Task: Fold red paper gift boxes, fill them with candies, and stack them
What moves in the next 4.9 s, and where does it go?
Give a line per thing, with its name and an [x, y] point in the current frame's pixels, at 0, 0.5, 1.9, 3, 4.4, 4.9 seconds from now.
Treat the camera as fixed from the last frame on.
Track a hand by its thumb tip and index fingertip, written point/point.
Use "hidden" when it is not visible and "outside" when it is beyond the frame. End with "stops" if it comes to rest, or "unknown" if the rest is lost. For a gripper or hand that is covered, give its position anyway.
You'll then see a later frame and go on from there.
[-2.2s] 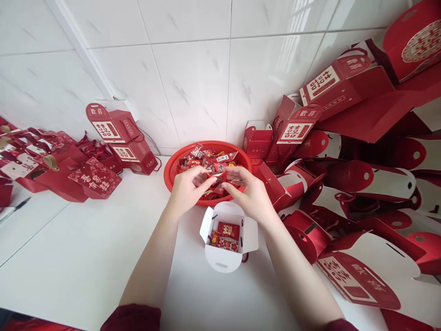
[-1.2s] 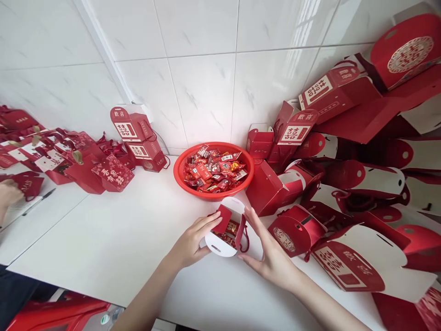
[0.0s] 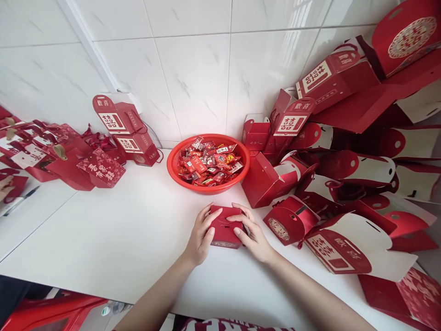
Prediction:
small red gift box with cord handle: [225, 226] [226, 226] [206, 228] [134, 164] [140, 159] [140, 159]
red gift box with double-happiness label: [118, 116] [118, 116] [118, 116] [118, 116] [117, 116] [116, 132]
left hand: [213, 227]/[220, 211] [212, 227]/[219, 210] [206, 240]/[215, 215] [139, 165]/[131, 155] [131, 127]/[91, 118] unknown
right hand: [235, 228]/[229, 222] [239, 230]/[230, 214] [245, 230]/[243, 217] [237, 227]/[233, 217] stops

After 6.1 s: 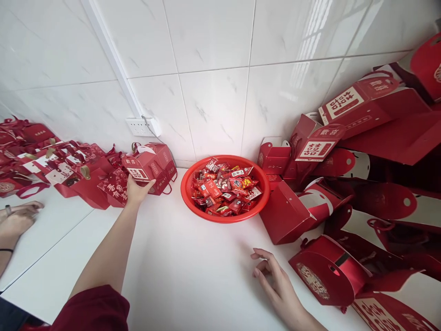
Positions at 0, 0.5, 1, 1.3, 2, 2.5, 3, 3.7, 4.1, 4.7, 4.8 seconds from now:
red gift box with rounded white-lined flaps: [317, 200] [317, 200] [317, 200] [317, 200] [317, 204] [338, 152] [247, 277] [242, 270] [238, 248] [242, 246] [242, 246]
right hand: [260, 268]/[256, 254] [260, 266]/[254, 252] [255, 265]/[246, 257] [338, 208]/[318, 199] [321, 212]/[308, 211] [342, 210]/[343, 209] [256, 246]/[256, 255] [243, 243]/[246, 248] [256, 242]/[261, 248] [259, 242]/[265, 256] [258, 243]/[266, 257]

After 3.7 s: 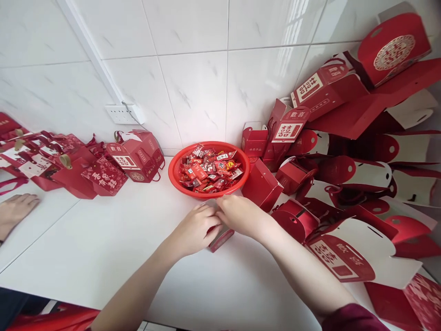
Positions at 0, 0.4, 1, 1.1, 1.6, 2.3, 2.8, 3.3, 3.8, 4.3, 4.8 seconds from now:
red gift box with rounded white-lined flaps: [221, 232] [219, 217] [223, 217] [223, 217] [225, 222] [231, 229] [229, 229] [223, 220] [224, 224] stops
left hand: [220, 225]/[223, 230] [205, 227]/[194, 243] [208, 217]/[200, 221] [207, 218]/[200, 219] [211, 222]/[223, 217] [228, 252]/[219, 236] [229, 247]/[228, 208] [222, 237]/[223, 204] [195, 175]/[195, 180] [198, 181]/[198, 176] [207, 180]/[211, 183]
right hand: [222, 211]/[225, 215] [235, 212]/[239, 217] [237, 212]/[242, 223] [237, 213]/[243, 223] [223, 241]/[222, 238] [237, 217]/[231, 217] [236, 212]/[231, 212] [228, 194]/[224, 195] [236, 178]/[232, 181] [234, 177]/[230, 183] [233, 179]/[232, 185]

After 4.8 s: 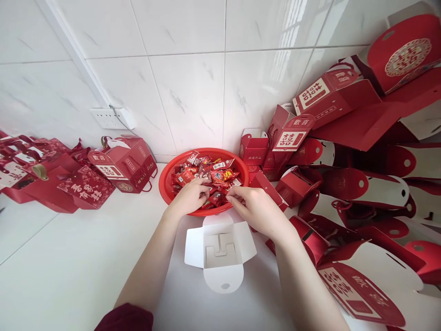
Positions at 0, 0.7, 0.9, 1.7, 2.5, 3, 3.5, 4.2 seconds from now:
red candy packet with white label: hidden hidden [215, 197] [218, 199] [225, 203] [214, 258] [211, 262] [217, 264]
left hand: [202, 194]/[207, 198] [208, 199]/[210, 192] [208, 195]/[208, 192] [214, 193]/[216, 189] [211, 222]/[210, 229] [204, 233]/[206, 242] [203, 236]/[203, 245] [203, 189]/[202, 194]
right hand: [232, 198]/[231, 206] [230, 201]/[228, 208] [230, 200]/[228, 208] [225, 195]/[226, 194] [231, 202]/[223, 193] [228, 252]/[219, 258] [224, 258]/[219, 264] [235, 221]/[229, 227]

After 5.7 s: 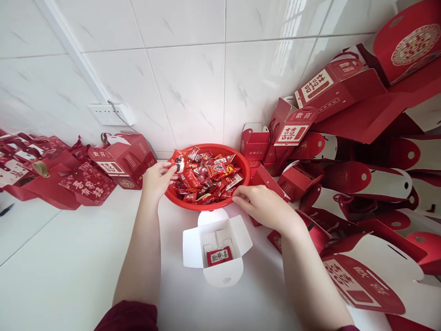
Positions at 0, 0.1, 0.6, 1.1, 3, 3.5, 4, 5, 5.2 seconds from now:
orange-red candy packet: hidden hidden hidden hidden hidden [218, 182] [218, 187] [208, 250] [208, 250]
left hand: [178, 167]/[174, 164] [179, 169]/[172, 161] [214, 194]/[211, 190] [212, 198]/[205, 204] [214, 208]/[198, 212] [214, 208]/[201, 209] [216, 187]/[217, 188] [200, 187]/[202, 189] [198, 193]/[210, 178]
right hand: [236, 196]/[237, 203] [239, 194]/[239, 200] [239, 195]/[239, 201] [241, 195]/[240, 200] [214, 182]/[217, 178] [216, 187]/[214, 176] [226, 182]/[219, 182] [230, 209]/[227, 215] [234, 205]/[229, 211]

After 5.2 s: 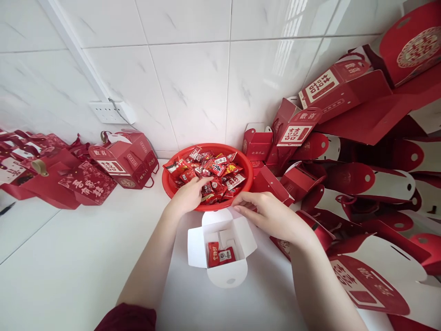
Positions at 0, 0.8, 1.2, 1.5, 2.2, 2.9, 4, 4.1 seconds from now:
dark red candy with black and white print: hidden [224, 177] [230, 188] [227, 187] [228, 196] [220, 194] [224, 229] [221, 238]
left hand: [201, 193]/[213, 178] [218, 182]/[214, 180] [227, 191]/[225, 185] [228, 191]/[228, 189] [231, 200]/[230, 204] [215, 179]/[213, 185] [215, 190]/[213, 194] [214, 192]/[212, 196]
right hand: [239, 206]/[234, 211] [237, 184]/[231, 181] [233, 191]/[228, 183] [235, 185]/[233, 184] [234, 188]/[234, 194] [227, 206]/[223, 205] [228, 233]/[217, 230] [231, 232]/[220, 232]

